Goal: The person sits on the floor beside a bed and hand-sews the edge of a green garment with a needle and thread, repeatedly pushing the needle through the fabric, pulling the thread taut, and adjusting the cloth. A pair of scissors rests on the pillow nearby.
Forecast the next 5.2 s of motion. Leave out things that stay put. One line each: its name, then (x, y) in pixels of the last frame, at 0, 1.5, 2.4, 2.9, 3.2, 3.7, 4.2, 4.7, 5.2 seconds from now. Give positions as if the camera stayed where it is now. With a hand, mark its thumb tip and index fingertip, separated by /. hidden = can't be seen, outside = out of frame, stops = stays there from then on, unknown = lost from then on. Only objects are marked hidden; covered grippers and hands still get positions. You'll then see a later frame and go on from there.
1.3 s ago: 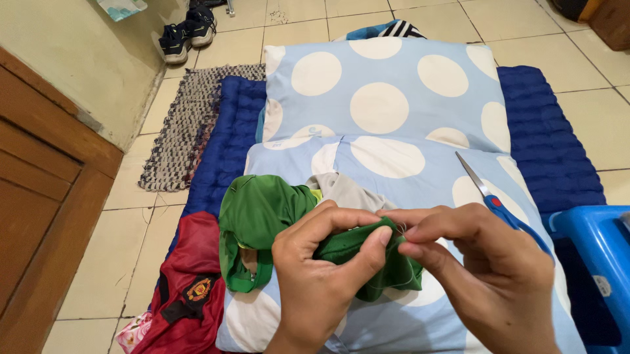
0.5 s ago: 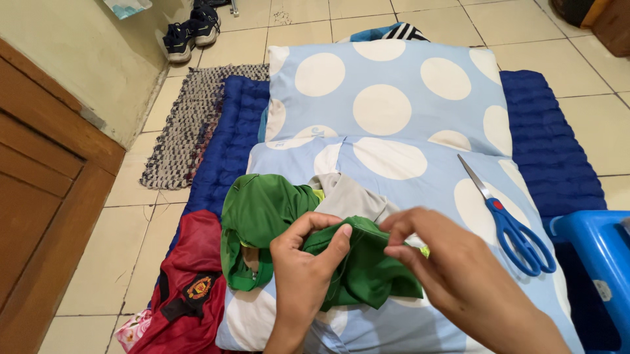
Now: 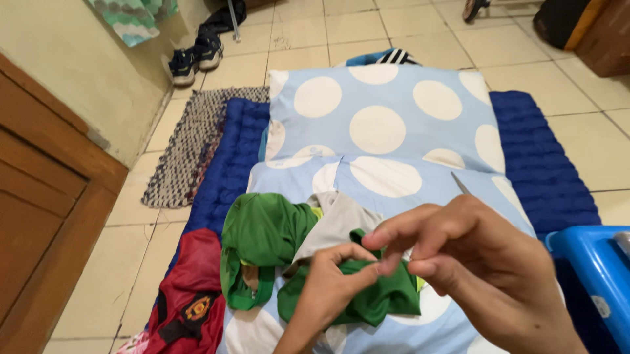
green and gray garment: (374, 293) (362, 270) (380, 284) (386, 286) (386, 288) (385, 290) (384, 288) (361, 279) (361, 281)
sewing needle with thread: (406, 262) hidden hidden (428, 271) (408, 279) (407, 279) (403, 274) hidden hidden
left hand: (378, 270)/(375, 266) (338, 240)/(340, 239) (376, 280)/(376, 266) (378, 272)/(378, 259) (380, 278)/(382, 263) (382, 279)/(384, 264) (387, 276)/(384, 262) (388, 260)/(377, 250) (393, 277)/(388, 258)
right hand: (425, 258)/(421, 257) (452, 286)/(437, 274) (431, 271)/(423, 274) (441, 284)/(437, 260) (423, 291)/(422, 270) (426, 294)/(421, 269) (420, 284)/(413, 257) (414, 263)/(411, 238) (415, 267)/(421, 252)

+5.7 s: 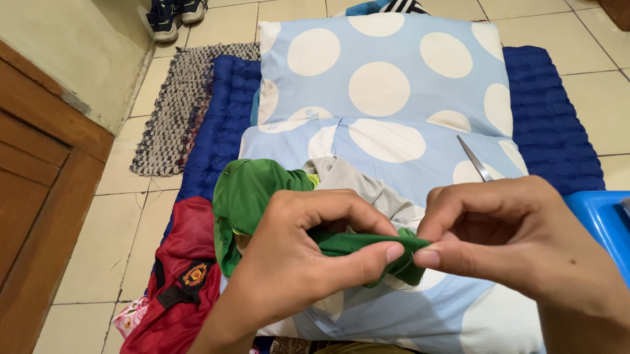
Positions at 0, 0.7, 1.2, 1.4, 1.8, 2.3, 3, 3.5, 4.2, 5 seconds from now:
green and gray garment: (364, 246) (369, 252) (368, 255) (368, 256) (365, 251) (374, 253) (372, 254) (372, 254) (372, 267) (351, 244)
sewing needle with thread: hidden hidden hidden hidden hidden (400, 238) (388, 237) (371, 207) (385, 235) (370, 275)
left hand: (390, 255)/(391, 239) (399, 268)/(398, 254) (401, 275)/(398, 258) (404, 276)/(399, 256) (396, 259)/(389, 246) (385, 243)/(380, 232) (364, 228)/(357, 223) (358, 229)/(352, 224) (380, 239)/(376, 237) (335, 203)/(331, 202)
right hand: (431, 260)/(435, 251) (433, 268)/(436, 268) (431, 274)/(433, 271) (434, 273)/(435, 269) (419, 269)/(417, 226) (408, 228)/(420, 212) (395, 248)/(398, 236) (420, 254)/(425, 217) (396, 240)/(396, 231) (381, 288)/(386, 283)

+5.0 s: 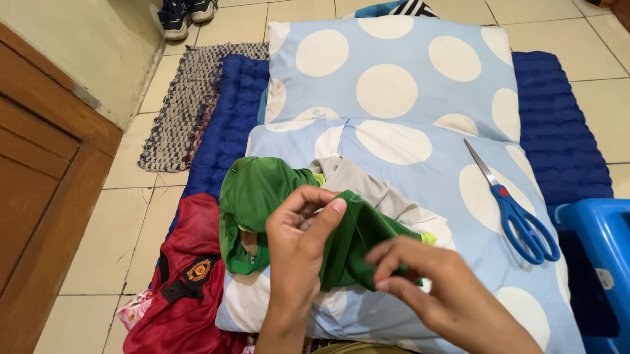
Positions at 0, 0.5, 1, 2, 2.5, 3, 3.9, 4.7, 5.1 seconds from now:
green and gray garment: (354, 244) (358, 240) (365, 250) (366, 252) (359, 242) (360, 242) (374, 254) (343, 218) (337, 210)
sewing needle with thread: (372, 275) (385, 258) (371, 223) (371, 223) (369, 246) (367, 258) hidden hidden (577, 87)
left hand: (340, 203)/(336, 201) (341, 201)/(337, 202) (360, 219)/(355, 213) (362, 218)/(357, 213) (350, 212)/(349, 208) (348, 210)/(347, 206) (372, 234)/(366, 235) (373, 246)/(369, 241) (377, 238)/(371, 233)
right hand: (383, 289)/(388, 284) (392, 279)/(393, 252) (377, 233)/(385, 219) (378, 232)/(380, 218) (376, 252)/(376, 243) (376, 263)/(374, 251) (464, 201)/(460, 228) (487, 123)/(452, 106) (547, 44)/(501, 3)

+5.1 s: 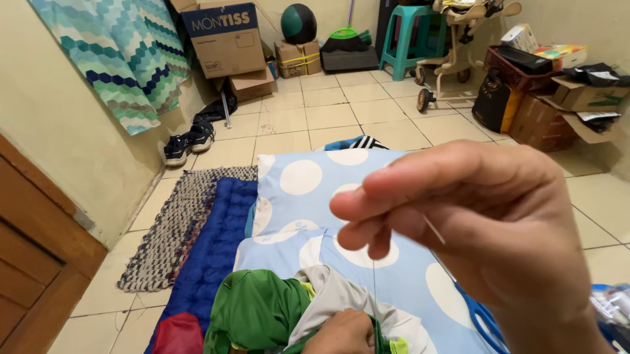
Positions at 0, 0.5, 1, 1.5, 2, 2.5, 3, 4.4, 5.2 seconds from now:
green and gray garment: (325, 320) (345, 353) (355, 344) (387, 331) (365, 334) (366, 350) (374, 348) stops
sewing needle with thread: (433, 228) (403, 267) (390, 285) (393, 295) (397, 306) (395, 333) (407, 335) (397, 332) (408, 336)
left hand: (369, 350)/(363, 344) (359, 290)/(358, 291) (374, 302)/(371, 295) (372, 307)/(364, 302) (355, 301)/(350, 294) (359, 328)/(364, 325) (364, 342)/(358, 335) (368, 342)/(372, 324) (374, 338)/(377, 325)
right hand: (413, 208)/(389, 188) (474, 301)/(457, 325) (403, 273)/(399, 283) (429, 287)/(422, 285) (412, 316)/(413, 303) (415, 345)/(411, 322) (435, 350)/(425, 327) (424, 353)/(410, 328) (424, 338)/(420, 329)

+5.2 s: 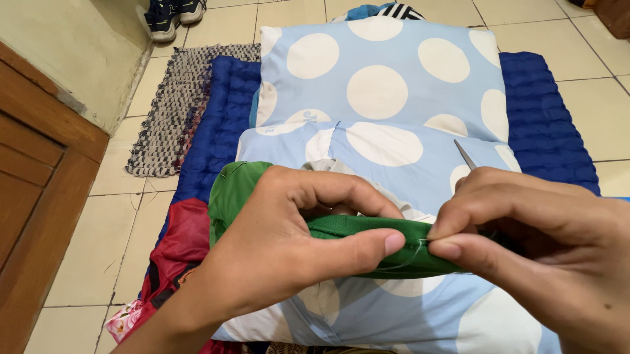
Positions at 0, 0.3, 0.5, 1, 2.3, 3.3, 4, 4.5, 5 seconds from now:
green and gray garment: (389, 256) (394, 259) (395, 259) (379, 245) (378, 237) (361, 251) (366, 255) (364, 252) (358, 248)
sewing needle with thread: (425, 241) (429, 247) (433, 254) (436, 262) (423, 207) (444, 215) (458, 215) (467, 214) (495, 209)
left hand: (391, 245)/(395, 230) (392, 250)/(395, 235) (399, 255)/(401, 239) (406, 264)/(402, 250) (410, 229)/(400, 219) (369, 182)/(365, 182) (366, 217)/(363, 219) (369, 220)/(369, 221) (353, 206)/(355, 207)
right hand: (444, 244)/(441, 235) (446, 253)/(447, 242) (447, 259)/(451, 246) (448, 262)/(449, 250) (436, 216)/(439, 199) (440, 199)/(447, 185) (432, 213)/(427, 214) (489, 202)/(486, 199) (530, 203)/(523, 203)

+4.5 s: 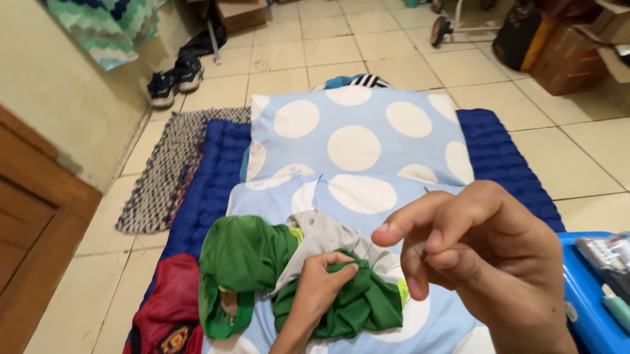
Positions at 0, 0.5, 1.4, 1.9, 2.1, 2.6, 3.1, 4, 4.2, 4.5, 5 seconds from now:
green and gray garment: (354, 300) (348, 296) (349, 296) (337, 285) (356, 296) (376, 303) (367, 306) (363, 315) (363, 317) (362, 318) (361, 312)
sewing needle with thread: (425, 256) (451, 250) (378, 252) (404, 265) (404, 265) (396, 249) (395, 267) (393, 309) (392, 311) (390, 310) (390, 294)
left hand: (356, 266)/(357, 268) (340, 253)/(342, 254) (335, 269)/(335, 264) (311, 248)/(307, 238) (346, 261)/(341, 251) (378, 289)/(372, 278) (363, 295)/(354, 287) (360, 298)/(362, 294) (359, 299)/(361, 295) (361, 301)/(363, 297) (363, 291)/(363, 285)
right hand: (440, 244)/(440, 241) (477, 243)/(473, 243) (383, 260)/(384, 258) (408, 266)/(408, 268) (410, 265)/(410, 264) (409, 254)/(403, 244) (415, 268)/(410, 268) (423, 324)/(416, 298) (424, 329)/(412, 303) (423, 328)/(411, 302) (415, 319)/(408, 291)

